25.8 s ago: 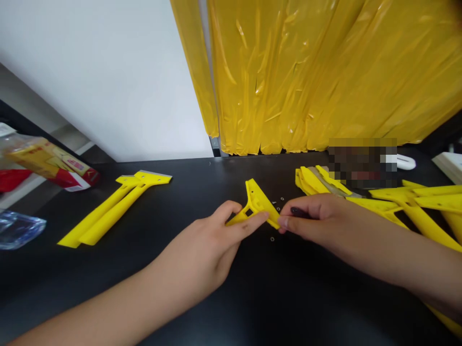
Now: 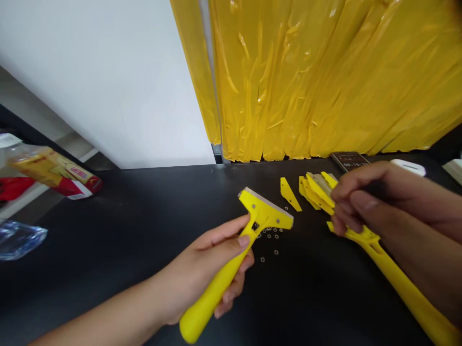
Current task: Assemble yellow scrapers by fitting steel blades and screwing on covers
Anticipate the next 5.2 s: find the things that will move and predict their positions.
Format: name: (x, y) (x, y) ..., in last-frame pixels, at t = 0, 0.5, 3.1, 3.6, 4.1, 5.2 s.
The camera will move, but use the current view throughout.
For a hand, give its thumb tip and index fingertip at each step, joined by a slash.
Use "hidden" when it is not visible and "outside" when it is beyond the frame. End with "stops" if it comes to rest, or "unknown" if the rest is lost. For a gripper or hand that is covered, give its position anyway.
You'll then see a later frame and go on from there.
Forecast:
yellow scraper with steel blade: (235, 255) (244, 238) hidden hidden hidden hidden
yellow scraper handle without blade: (397, 279) hidden (235, 266) (208, 231) (211, 230) (219, 236)
left hand: (251, 238)/(254, 217) (239, 249)/(251, 220) (250, 230)/(249, 245) (223, 202)/(226, 210) (233, 208)/(232, 209) (241, 215)/(237, 224)

